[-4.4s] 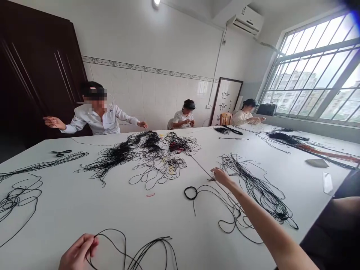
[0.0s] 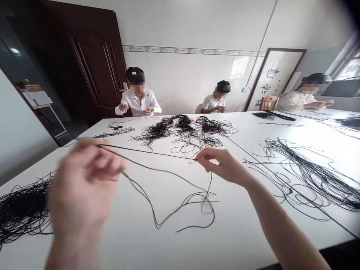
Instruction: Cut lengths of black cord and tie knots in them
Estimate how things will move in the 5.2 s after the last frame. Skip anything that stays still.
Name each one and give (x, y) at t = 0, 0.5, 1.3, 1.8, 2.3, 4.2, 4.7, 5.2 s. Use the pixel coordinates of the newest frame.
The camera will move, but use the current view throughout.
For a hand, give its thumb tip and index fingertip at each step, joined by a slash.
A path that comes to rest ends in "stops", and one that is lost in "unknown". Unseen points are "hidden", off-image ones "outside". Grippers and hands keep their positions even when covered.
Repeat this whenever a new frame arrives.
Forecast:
long black cord with knot: (172, 176) (126, 210) (139, 224) (156, 167) (157, 169) (95, 188) (99, 212) (104, 238)
right hand: (198, 160)/(197, 163) (227, 162)/(226, 161) (163, 144)/(164, 148) unknown

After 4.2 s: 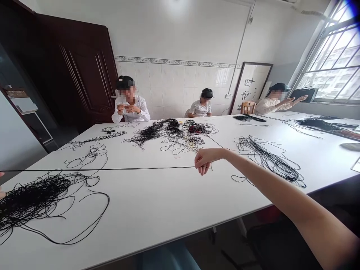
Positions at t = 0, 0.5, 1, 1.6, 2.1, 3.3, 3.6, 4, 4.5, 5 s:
long black cord with knot: (101, 170) (104, 186) (108, 204) (111, 202) (113, 202) (111, 206) (113, 204) (144, 188) (145, 192) (145, 191)
small metal scissors: (196, 152) (196, 152) (197, 151) (200, 151) (187, 156) (137, 165) (168, 159) (178, 156) (157, 172) (157, 170)
right hand: (194, 169)/(194, 171) (200, 154)/(200, 153) (194, 155)/(197, 153) (202, 150)/(203, 150) (191, 153)/(186, 153) (146, 153)/(140, 155) (173, 151)/(169, 152) (184, 149)/(179, 151) (161, 179)/(163, 182) (158, 178)/(156, 178)

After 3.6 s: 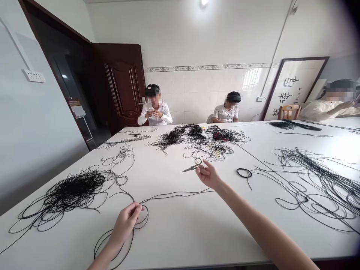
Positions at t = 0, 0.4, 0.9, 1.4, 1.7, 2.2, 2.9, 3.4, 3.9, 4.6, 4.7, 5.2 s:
long black cord with knot: (141, 207) (169, 195) (171, 200) (172, 200) (173, 192) (178, 187) (176, 187) (176, 188) (171, 193) (164, 204) (164, 203) (184, 172)
small metal scissors: (195, 167) (207, 164) (185, 179) (186, 178) (211, 162) (229, 153) (227, 157) (239, 153) (228, 162) (216, 166) (216, 166) hidden
left hand: (143, 204)/(140, 215) (187, 184)/(186, 188) (183, 176)/(187, 180) (182, 177)/(185, 180) (183, 179)/(187, 184) (186, 181)/(188, 188) (186, 181)/(188, 190) (186, 183)/(188, 190) (182, 179)/(184, 186) (182, 183)/(184, 187) (182, 183)/(183, 188) (185, 149)/(186, 159)
right hand: (201, 158)/(196, 159) (214, 158)/(208, 160) (189, 189)/(191, 192) (185, 188)/(183, 187) (207, 165)/(199, 170) (225, 155)/(217, 159) (219, 161)/(213, 165) (231, 153)/(225, 154) (225, 161)/(226, 161) (185, 181)/(184, 176) (177, 185)/(178, 184) (188, 150)/(189, 154)

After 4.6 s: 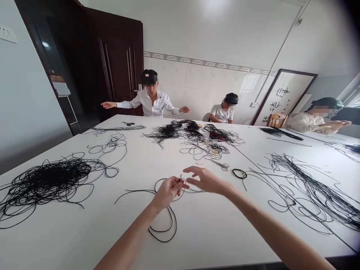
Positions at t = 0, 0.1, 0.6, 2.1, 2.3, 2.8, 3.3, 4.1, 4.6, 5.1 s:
long black cord with knot: (163, 202) (164, 201) (205, 171) (215, 154) (213, 154) (199, 176) (198, 176) (214, 168) (220, 168) (216, 167)
left hand: (185, 181)/(185, 184) (185, 181)/(185, 186) (206, 143)/(205, 155) (208, 157)/(218, 157) (207, 156)/(216, 155) (174, 139)/(166, 135) (187, 141)/(182, 149) (208, 170)/(213, 179) (208, 168)/(218, 180) (207, 166)/(215, 176)
right hand: (187, 178)/(185, 173) (179, 182)/(179, 181) (210, 144)/(210, 150) (223, 152)/(224, 155) (222, 151)/(222, 154) (221, 157)/(221, 160) (214, 159)/(214, 161) (220, 166)/(218, 174) unknown

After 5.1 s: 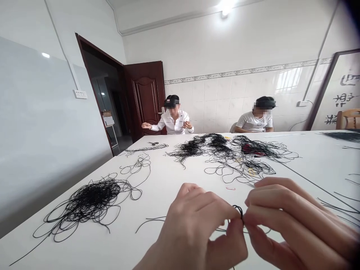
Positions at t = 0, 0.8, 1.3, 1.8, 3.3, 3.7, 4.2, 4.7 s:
long black cord with knot: (238, 214) (241, 213) (240, 205) (242, 210) (230, 225) (222, 220) (226, 225) (219, 219)
left hand: (225, 211)/(238, 232) (231, 215)/(235, 226) (228, 209)/(236, 211) (231, 204)/(238, 218) (220, 207)/(221, 213) (216, 196)/(218, 206) (216, 194)/(220, 204) (211, 186)/(216, 195)
right hand: (249, 224)/(250, 230) (245, 213)/(247, 220) (253, 204)/(252, 215) (256, 196)/(257, 212) (238, 198)/(239, 215) (235, 189)/(236, 198) (230, 188)/(235, 199) (226, 187)/(230, 197)

